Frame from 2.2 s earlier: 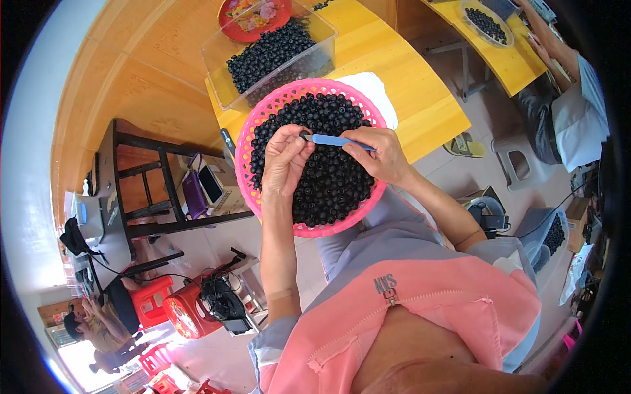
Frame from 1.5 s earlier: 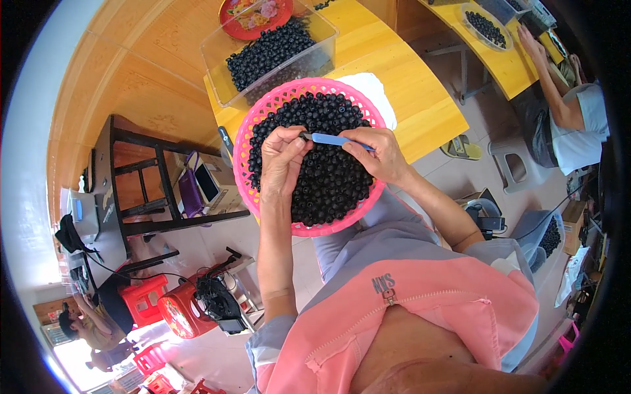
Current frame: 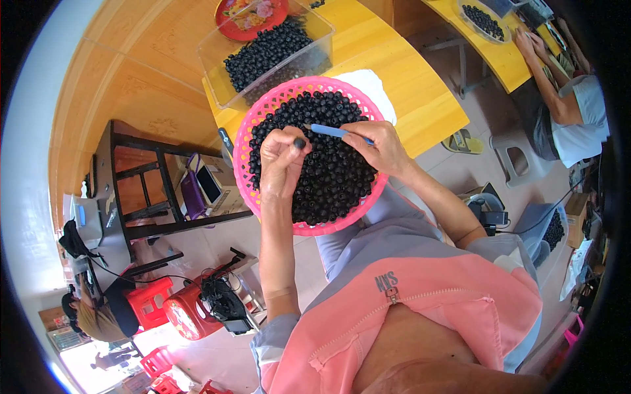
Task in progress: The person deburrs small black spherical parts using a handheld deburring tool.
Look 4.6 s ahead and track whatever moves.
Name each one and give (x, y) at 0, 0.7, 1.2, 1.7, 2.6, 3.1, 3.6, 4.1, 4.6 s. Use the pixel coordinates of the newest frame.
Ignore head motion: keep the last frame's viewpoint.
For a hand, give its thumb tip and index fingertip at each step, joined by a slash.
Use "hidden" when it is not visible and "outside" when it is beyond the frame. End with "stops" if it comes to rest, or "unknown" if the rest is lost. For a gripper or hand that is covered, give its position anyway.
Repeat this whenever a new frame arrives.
blue deburring tool: (337, 133) (343, 121) (346, 118) (345, 119) (337, 137) (335, 140) (336, 139) (332, 137) (331, 131)
left hand: (297, 150)/(290, 141) (254, 95)/(250, 87) (312, 122)/(311, 116) (329, 126)/(321, 121) (299, 137)/(295, 127) (299, 138)/(295, 128) (299, 140)/(293, 131) (295, 139)/(287, 134) (308, 141)/(301, 137)
right hand: (345, 140)/(342, 133) (353, 129)/(350, 123) (355, 125)/(351, 120) (354, 126)/(351, 120) (346, 142)/(344, 135) (346, 144)/(344, 136) (346, 145)/(344, 137) (342, 142)/(340, 138) (341, 135)/(340, 135)

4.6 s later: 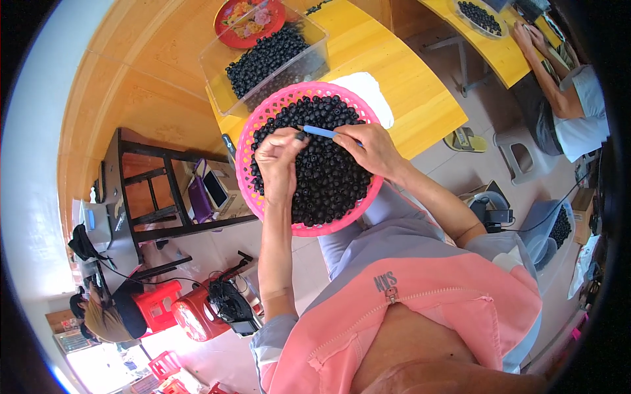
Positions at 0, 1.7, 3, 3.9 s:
blue deburring tool: (328, 134) (330, 128) (339, 120) (338, 120)
left hand: (305, 145)/(298, 141) (296, 144)/(290, 141) (333, 143)/(328, 134) (331, 141)/(331, 131)
right hand: (337, 138)/(337, 138) (338, 136)/(338, 134) (348, 126)/(346, 122) (347, 127)/(346, 122)

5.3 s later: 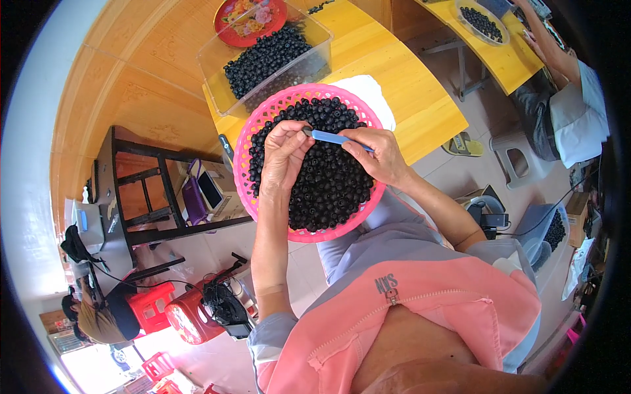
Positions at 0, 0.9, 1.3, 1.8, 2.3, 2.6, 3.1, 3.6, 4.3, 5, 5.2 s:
blue deburring tool: (337, 140) (339, 128) (340, 124) (341, 125) (342, 126) (340, 126) (341, 135) (339, 138) (339, 138) (336, 128) (337, 130)
small black spherical part: (307, 131) (286, 128) (201, 63) hidden hidden hidden hidden hidden hidden hidden hidden
left hand: (301, 133)/(299, 126) (280, 133)/(277, 125) (206, 70)/(201, 60) (328, 154)/(328, 143) (332, 157)/(333, 150) (330, 159)/(330, 152) (299, 131)/(302, 121) (299, 131)/(300, 125) (301, 133)/(300, 126) (298, 139)/(291, 132) (295, 135)/(289, 128)
right hand: (345, 145)/(345, 139) (346, 134)/(346, 128) (350, 131)/(348, 125) (350, 131)/(349, 125) (351, 132)/(350, 125) (350, 133)/(348, 126) (348, 139)/(348, 132) (347, 144)/(346, 138) (347, 144)/(346, 138) (345, 135)/(345, 132) (345, 136)/(345, 133)

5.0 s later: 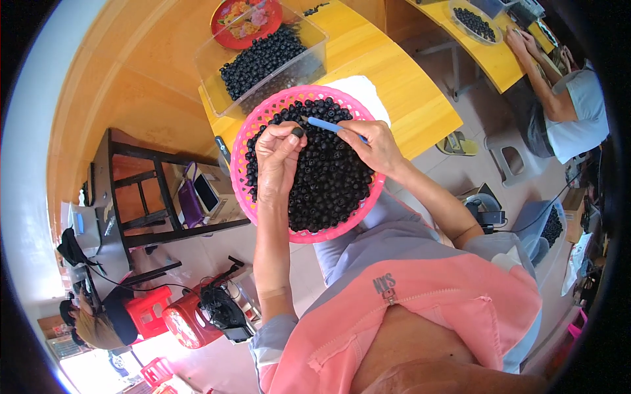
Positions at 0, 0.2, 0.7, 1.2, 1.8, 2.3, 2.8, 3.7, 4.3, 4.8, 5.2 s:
blue deburring tool: (332, 127) (334, 128) (335, 134) (334, 129) (337, 123) (339, 122) (343, 117) (335, 133) (333, 139) stops
small black spherical part: (298, 132) (294, 128) (301, 127) (301, 130) (283, 116) (224, 13) hidden hidden hidden hidden hidden
left hand: (294, 137)/(288, 130) (291, 133)/(285, 127) (298, 133)/(291, 125) (300, 137)/(292, 130) (277, 113)/(281, 103) (222, 18)/(215, 13) (307, 135)/(302, 126) (292, 138)/(290, 124) (296, 139)/(293, 127) stops
right hand: (341, 133)/(341, 130) (342, 134)/(341, 131) (343, 140)/(341, 134) (342, 137)/(341, 132) (346, 129)/(344, 125) (348, 128)/(346, 124) (352, 125)/(348, 121) (344, 139)/(341, 131) stops

